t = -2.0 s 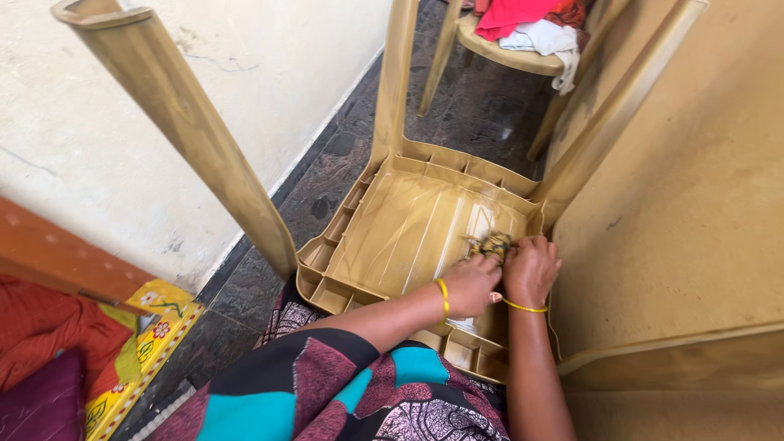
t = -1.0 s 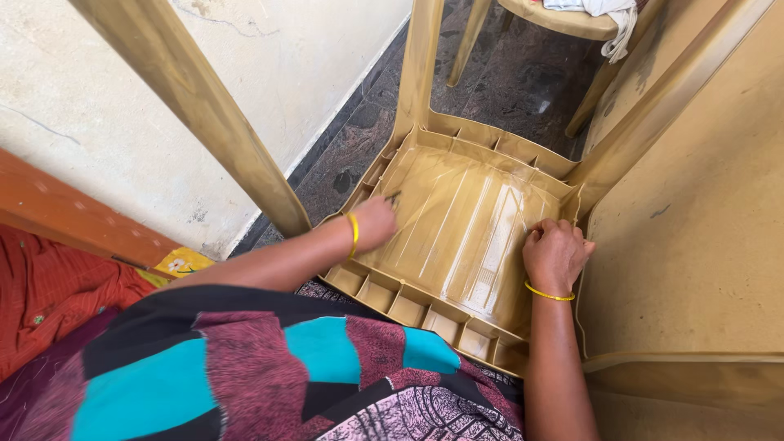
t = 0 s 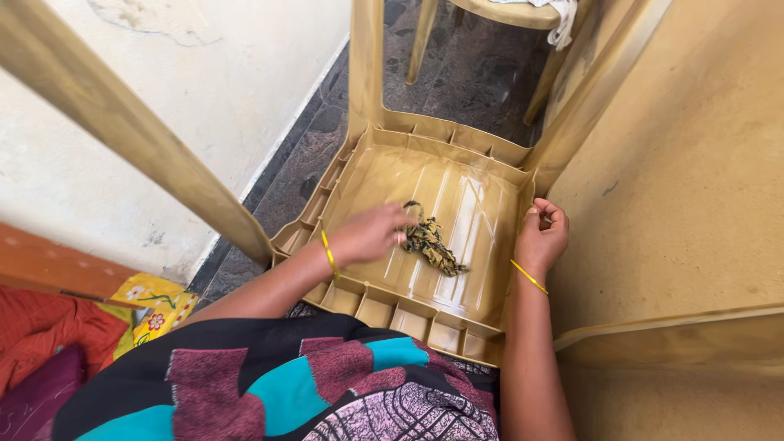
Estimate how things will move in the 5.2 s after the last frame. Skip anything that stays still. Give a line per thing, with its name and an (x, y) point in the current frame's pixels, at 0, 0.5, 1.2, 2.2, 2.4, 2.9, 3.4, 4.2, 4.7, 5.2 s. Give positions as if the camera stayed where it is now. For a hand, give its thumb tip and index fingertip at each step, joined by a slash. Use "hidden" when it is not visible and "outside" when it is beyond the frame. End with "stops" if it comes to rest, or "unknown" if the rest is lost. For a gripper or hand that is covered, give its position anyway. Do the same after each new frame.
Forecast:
black and yellow patterned rag: (430, 243) (489, 287) (505, 211) (405, 209) (419, 200) (377, 187) (351, 142) (349, 154) (363, 154) (389, 142)
left hand: (405, 240)/(414, 219) (476, 295)/(488, 278) (498, 249)/(512, 241) (402, 195)/(411, 192) (367, 176)/(369, 153) (316, 181)/(318, 168) (309, 182)/(313, 168) (304, 174)/(306, 160) (296, 176)/(303, 160) (305, 176)/(310, 162)
right hand: (535, 210)/(538, 204) (541, 218)/(544, 214) (538, 218)/(538, 215) (542, 223)/(541, 219) (546, 220)/(545, 217) (367, 204)/(368, 184) (343, 151)/(352, 145) (337, 185)/(349, 182) (366, 143)/(365, 148) (366, 154)/(374, 149)

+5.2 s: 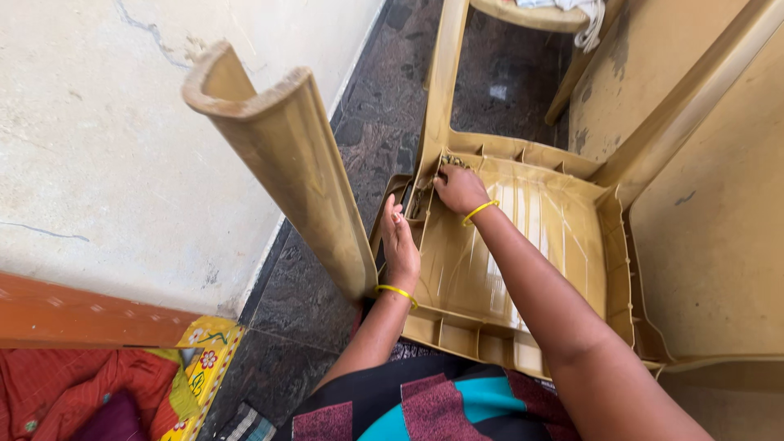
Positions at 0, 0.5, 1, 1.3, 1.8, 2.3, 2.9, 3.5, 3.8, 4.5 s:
black and yellow patterned rag: (451, 165) (424, 267) (474, 221) (454, 208) (577, 198) (481, 279) (514, 236) (561, 319) (609, 278) (573, 198)
left hand: (396, 216)/(389, 197) (386, 215)/(385, 194) (396, 216)/(393, 197) (420, 219)/(409, 198) (427, 219)/(415, 202) (430, 220)/(417, 203) (430, 220)/(419, 204) (432, 218)/(420, 202) (476, 229)/(461, 196) (501, 220)/(490, 189)
right hand: (436, 182)/(441, 175) (431, 299)/(428, 292) (511, 171)/(509, 158) (446, 240)/(441, 214) (561, 212)/(580, 208) (484, 300)/(471, 285) (500, 246)/(510, 229) (581, 316)/(592, 327) (623, 244)/(608, 249) (609, 222)/(611, 205)

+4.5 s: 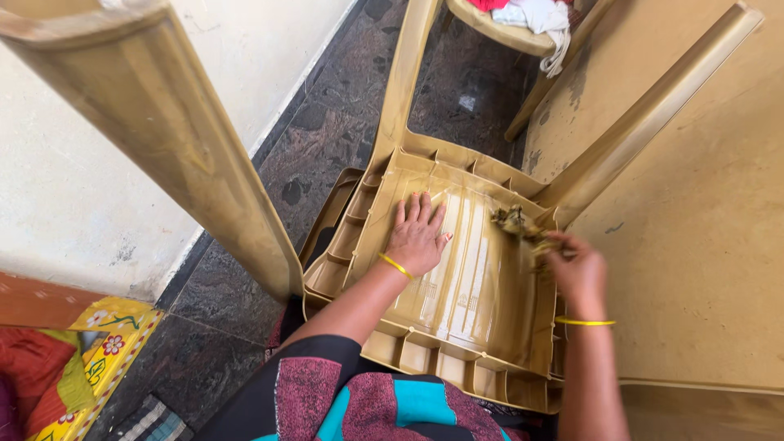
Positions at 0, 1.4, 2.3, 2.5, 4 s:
black and yellow patterned rag: (518, 224) (574, 242) (590, 278) (603, 304) hidden
right hand: (547, 252)/(551, 236) (592, 235)/(592, 236) (605, 279)/(611, 264) (620, 299)/(622, 285) (510, 197)/(521, 196)

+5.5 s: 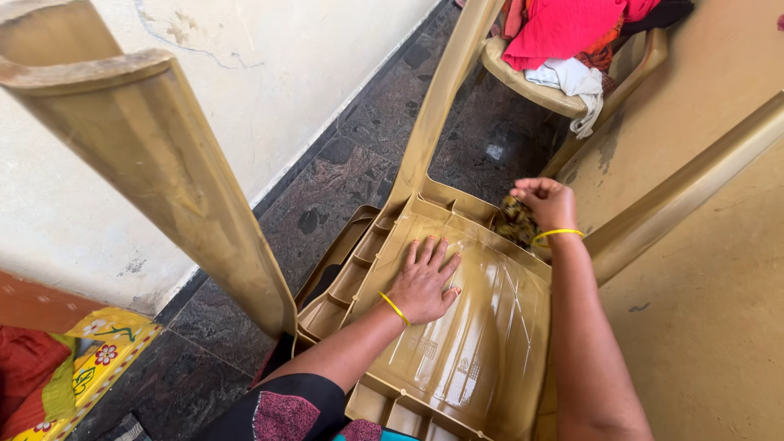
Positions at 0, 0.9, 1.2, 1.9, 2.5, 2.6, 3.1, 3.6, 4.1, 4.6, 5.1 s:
black and yellow patterned rag: (517, 222) (430, 196) (425, 194) (425, 181) outside outside (415, 137) (432, 184) (448, 229) (493, 263) (534, 285)
left hand: (455, 293)/(456, 254) (456, 295)/(456, 257) (457, 294)/(457, 256) (456, 293)/(456, 256) (466, 296)/(464, 256) (466, 296)/(464, 257) (463, 294)/(461, 256) (459, 290)/(461, 265) (462, 301)/(460, 267) (452, 290)/(455, 253) (533, 328)/(554, 308)
right hand: (519, 194)/(519, 187) (430, 190)/(430, 189) (422, 194)/(429, 200) (433, 182)/(433, 175) outside outside (427, 145)/(422, 137) (398, 223)/(398, 220) (463, 226)/(459, 219) (587, 305)/(592, 294) (578, 300)/(583, 292)

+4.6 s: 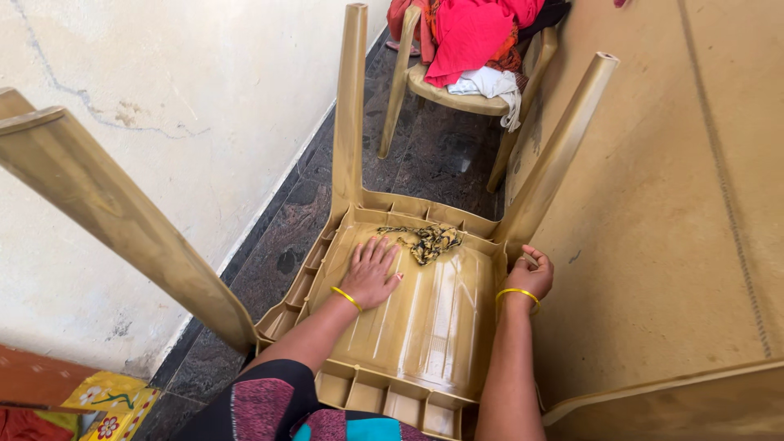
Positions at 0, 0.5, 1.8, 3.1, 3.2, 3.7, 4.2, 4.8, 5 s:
black and yellow patterned rag: (429, 243) (474, 255) (374, 286) (476, 383) (448, 369) (390, 323) (445, 302) (314, 338) (362, 350)
left hand: (399, 275)/(395, 242) (482, 293)/(497, 272) (353, 281)/(353, 266) (474, 397)/(483, 389) (444, 387)/(457, 384) (387, 314)/(398, 308) (346, 271)/(334, 232) (340, 262)/(336, 230) (341, 262)/(338, 230)
right hand: (523, 261)/(524, 250) (515, 259)/(517, 250) (505, 260)/(503, 255) (524, 262)/(525, 257) (523, 260)/(523, 255) (516, 261)/(513, 255) (460, 280)/(459, 278) (328, 338)/(301, 340) (383, 362)/(359, 367)

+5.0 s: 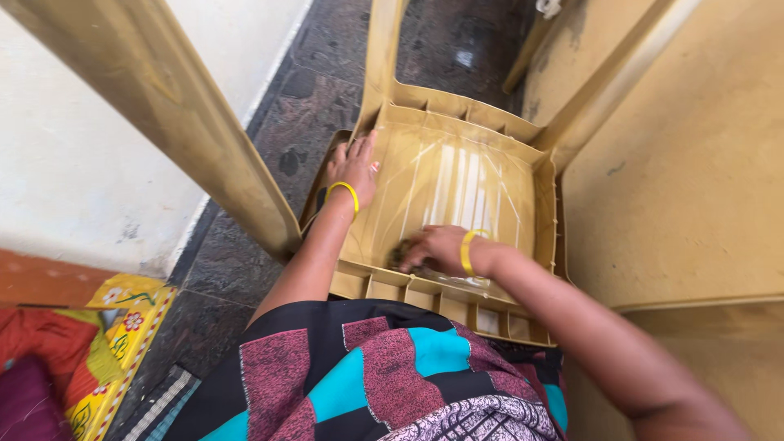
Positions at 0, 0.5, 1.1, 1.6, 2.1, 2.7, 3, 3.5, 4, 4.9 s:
black and yellow patterned rag: (404, 256) (520, 263) (523, 182) (512, 234) (442, 272) (519, 159) (499, 155) (405, 133) (532, 294) (440, 194)
left hand: (375, 166)/(371, 130) (375, 170)/(373, 132) (371, 174)/(372, 136) (374, 175)/(376, 136) (375, 174)/(376, 135) (377, 174)/(378, 137) (382, 170)/(377, 136) (387, 162)/(378, 133) (388, 166)/(380, 133) (389, 159)/(386, 145)
right hand: (428, 267)/(404, 271) (525, 234)/(507, 229) (504, 225)/(504, 205) (529, 235)/(530, 228) (453, 275)/(443, 267) (557, 159)/(550, 147) (488, 169)/(496, 157) (405, 167)/(400, 154) (526, 292)/(523, 285) (504, 174)/(501, 166)

